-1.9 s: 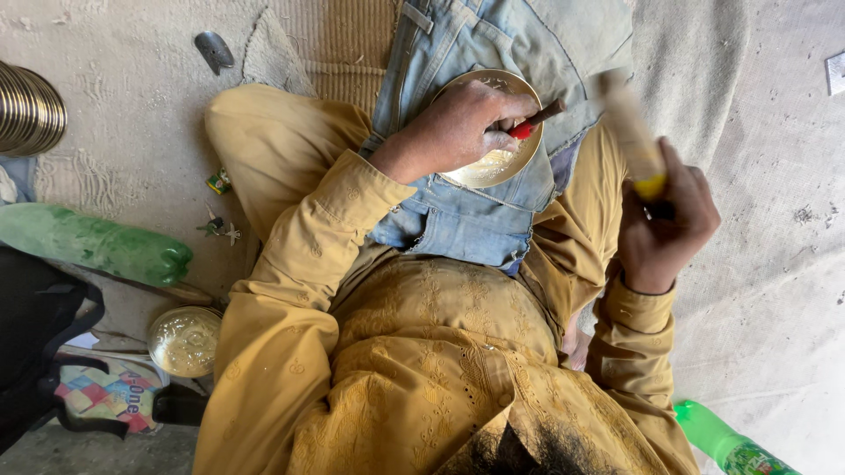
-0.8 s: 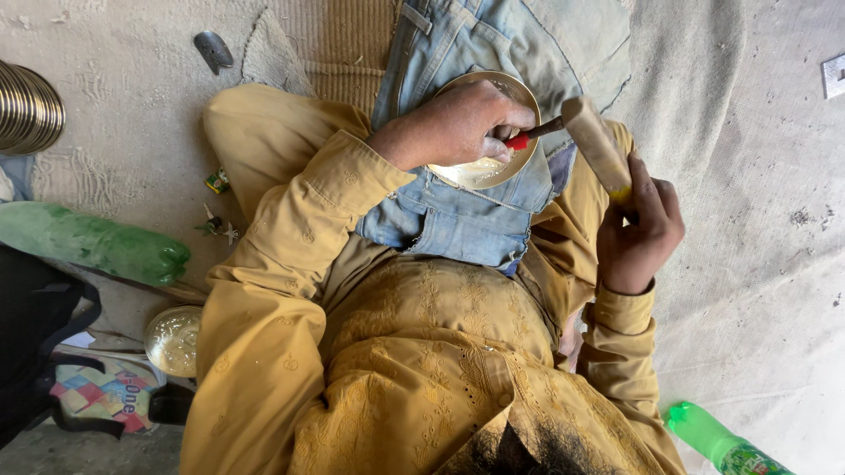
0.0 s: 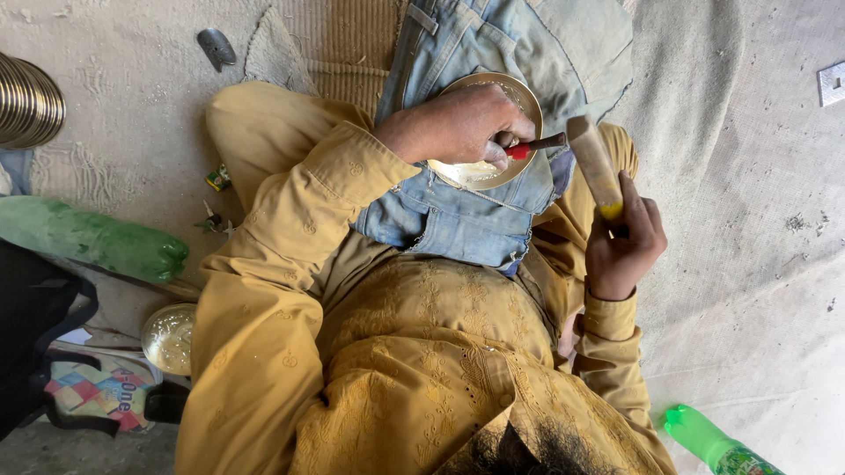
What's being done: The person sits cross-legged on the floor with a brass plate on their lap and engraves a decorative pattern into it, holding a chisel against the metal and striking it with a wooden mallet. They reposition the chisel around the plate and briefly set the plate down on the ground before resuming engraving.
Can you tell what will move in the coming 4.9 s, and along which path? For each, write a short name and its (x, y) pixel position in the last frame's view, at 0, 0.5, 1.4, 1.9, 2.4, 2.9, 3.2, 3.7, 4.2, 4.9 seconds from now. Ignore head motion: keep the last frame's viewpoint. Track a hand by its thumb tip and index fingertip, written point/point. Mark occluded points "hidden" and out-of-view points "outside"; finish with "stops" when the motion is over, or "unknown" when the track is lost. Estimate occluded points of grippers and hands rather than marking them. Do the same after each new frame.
wooden mallet with yellow band: (598, 174) (642, 187) (584, 197) (606, 203) (647, 230) (631, 137) (619, 112) (577, 107) (618, 73) (568, 95)
chisel with red band: (520, 152) (518, 154) (513, 159) (510, 162) (506, 123) (488, 109) (487, 112) (486, 112) (481, 113) (476, 112)
left hand: (504, 174)/(519, 149) (503, 174)/(520, 155) (495, 175)/(509, 162) (489, 175)/(511, 166) (503, 139)/(514, 123) (497, 119)/(506, 67) (493, 129)/(504, 77) (490, 130)/(496, 90) (490, 132)/(498, 82) (485, 129)/(479, 99)
right hand: (601, 211)/(622, 176) (597, 216)/(635, 192) (585, 232)/(608, 197) (592, 227)/(621, 206) (594, 229)/(604, 246) (584, 179)/(635, 149) (641, 154)/(649, 107) (645, 138)/(647, 97) (651, 117)/(648, 86) (647, 106)/(635, 74)

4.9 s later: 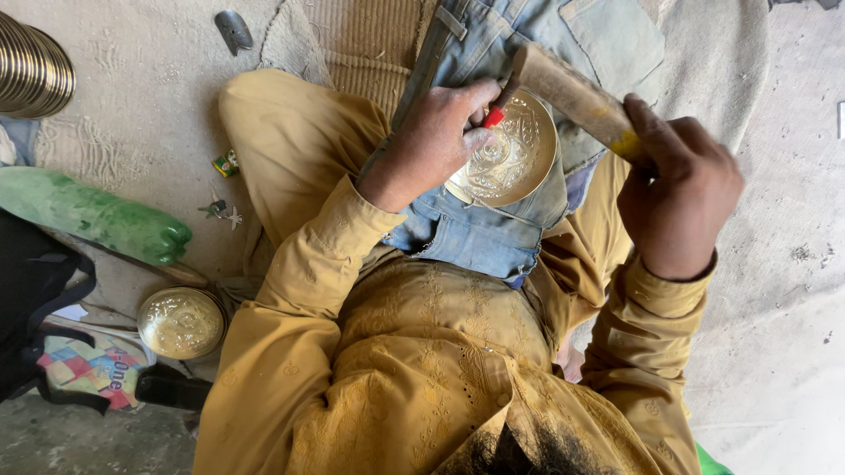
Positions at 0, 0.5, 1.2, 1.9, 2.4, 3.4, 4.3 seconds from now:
wooden mallet with yellow band: (586, 108) (592, 97) (608, 64) (556, 98) (548, 48) (529, 43) (521, 86)
chisel with red band: (492, 117) (488, 118) (481, 121) (474, 126) (463, 130) (461, 135) (460, 140)
left hand: (500, 135)/(497, 106) (496, 138)/(492, 110) (493, 140)/(480, 121) (489, 143)/(474, 126) (480, 148)/(458, 133) (481, 154)/(462, 139) (478, 162)/(460, 144)
right hand: (664, 126)/(656, 94) (658, 116)/(645, 84) (661, 109)/(649, 70) (638, 104)/(607, 83) (624, 71)/(594, 59) (615, 59)/(580, 48) (607, 59)/(571, 48)

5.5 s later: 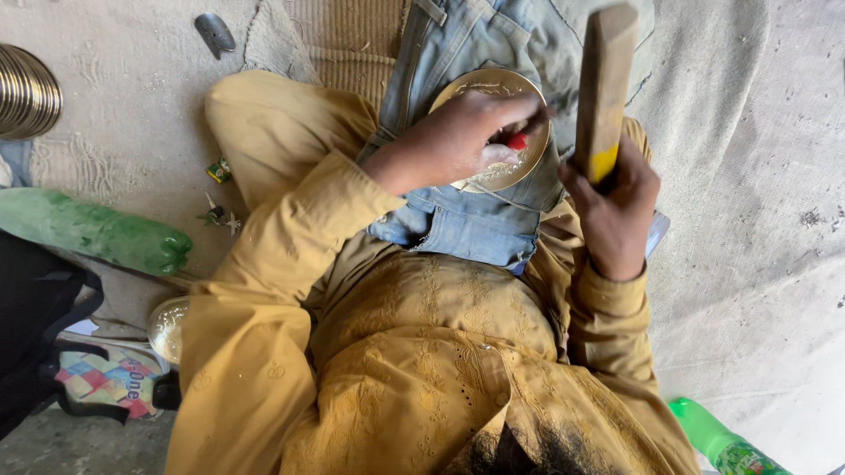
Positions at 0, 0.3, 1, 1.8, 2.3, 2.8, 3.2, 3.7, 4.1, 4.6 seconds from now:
wooden mallet with yellow band: (602, 100) (610, 185) (633, 244) (618, 237) (602, 177) (581, 75) (625, 145) (627, 166) (624, 167) (684, 171)
chisel with red band: (518, 140) (535, 157) (535, 181) (526, 180) (519, 113) (511, 129) (543, 139) (544, 143) stops
left hand: (519, 149)/(521, 127) (515, 174)/(551, 140) (518, 196)/(561, 185) (505, 191)/(535, 187) (522, 129)/(517, 112) (519, 142)/(522, 115) (536, 145)/(566, 118) (538, 162)/(552, 135) (535, 167)/(572, 124) (531, 164)/(548, 141)
right hand: (563, 165)/(582, 147) (582, 222)/(622, 191) (596, 256)/(634, 242) (585, 254)/(614, 234) (554, 197)/(580, 194) (548, 111)/(577, 99) (603, 192)/(654, 142) (639, 207)/(670, 166) (629, 208)/(663, 169) (622, 205)/(648, 185)

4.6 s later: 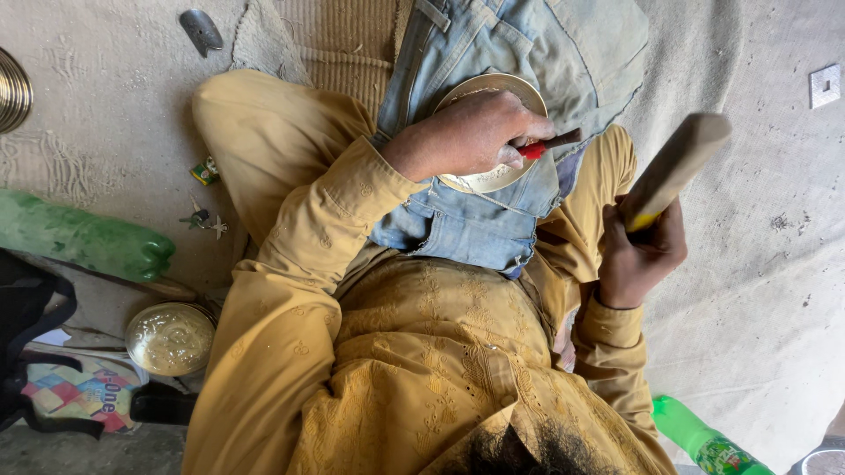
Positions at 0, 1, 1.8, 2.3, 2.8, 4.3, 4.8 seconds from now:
wooden mallet with yellow band: (671, 177) (637, 174) (593, 179) (629, 185) (715, 256) (561, 70) (582, 48)
chisel with red band: (533, 150) (524, 155) (516, 159) (511, 160) (493, 116) (462, 113) (466, 114)
left hand: (524, 168)/(541, 145) (514, 174)/(523, 152) (505, 180)/(513, 161) (498, 181)/(510, 166) (507, 121)/(498, 111) (477, 129)/(468, 94) (476, 130)/(464, 108)
right hand: (611, 209)/(636, 190) (603, 210)/(623, 181) (591, 210)/(615, 181) (594, 214)/(624, 185) (612, 231)/(657, 224) (644, 79)/(626, 59) (649, 85)/(642, 47)

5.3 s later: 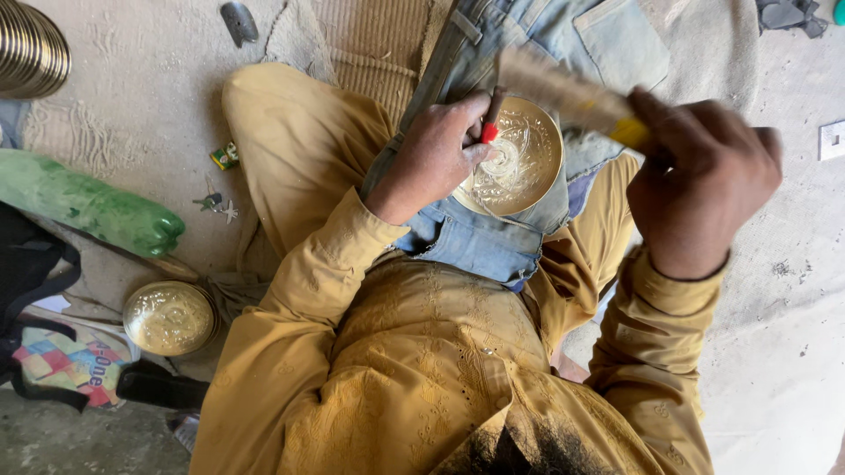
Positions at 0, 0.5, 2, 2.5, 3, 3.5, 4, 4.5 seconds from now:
wooden mallet with yellow band: (581, 103) (628, 64) (569, 118) (592, 124) (604, 167) (577, 124) (629, 143) (627, 156)
chisel with red band: (488, 132) (489, 136) (488, 144) (479, 131) (453, 134) (445, 138) (534, 146) (542, 152)
engraved brass plate: (504, 156) (504, 156) (504, 156) (504, 156) (522, 160) (506, 147) (519, 149) (519, 149)
left hand: (503, 153)/(490, 125) (501, 155)/(492, 127) (496, 163)/(488, 139) (495, 147)/(480, 135) (455, 137)/(460, 114) (442, 145)/(444, 122) (537, 166)/(542, 115) (545, 171)/(553, 140)
right hand: (657, 114)/(644, 90) (677, 105)/(670, 70) (659, 116)/(636, 107) (636, 164)/(641, 131) (572, 177)/(610, 172) (538, 163)/(565, 146) (605, 208)/(637, 171) (688, 205)/(672, 172)

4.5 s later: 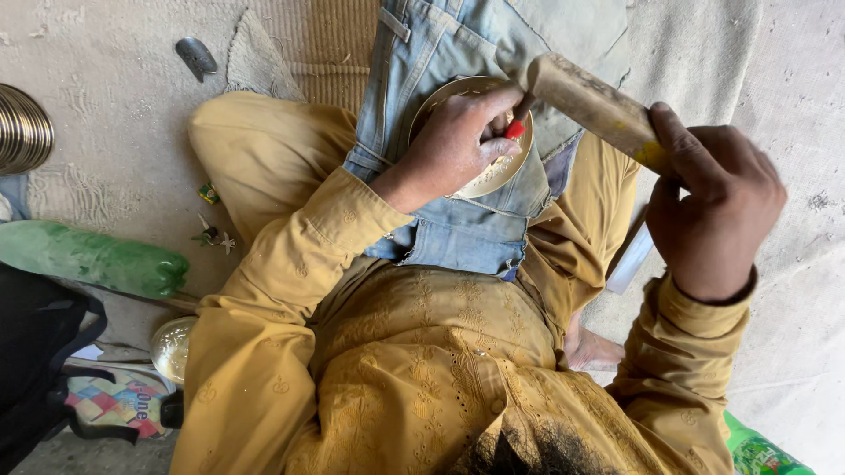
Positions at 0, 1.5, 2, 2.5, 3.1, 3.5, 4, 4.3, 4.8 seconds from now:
wooden mallet with yellow band: (605, 116) (639, 190) (590, 206) (540, 116) (614, 91) (624, 132) (659, 160) (613, 171) (638, 209)
chisel with red band: (515, 128) (531, 164) (522, 175) (480, 105) (526, 124) (536, 133) (538, 147) (536, 155) (529, 169)
left hand: (522, 147)/(523, 113) (519, 185)/(551, 155) (503, 192)/(532, 173) (493, 127)/(492, 77) (530, 141)/(551, 83) (535, 152)/(549, 118) (530, 169)/(557, 137) (524, 179)/(549, 150) (516, 189)/(547, 165)
right hand: (680, 157)/(655, 126) (615, 224)/(653, 199) (583, 238)/(611, 217) (521, 154)/(544, 140) (601, 155)/(645, 99) (665, 174)/(665, 140) (633, 202)/(671, 170) (621, 219)/(642, 179) (603, 234)/(641, 213)

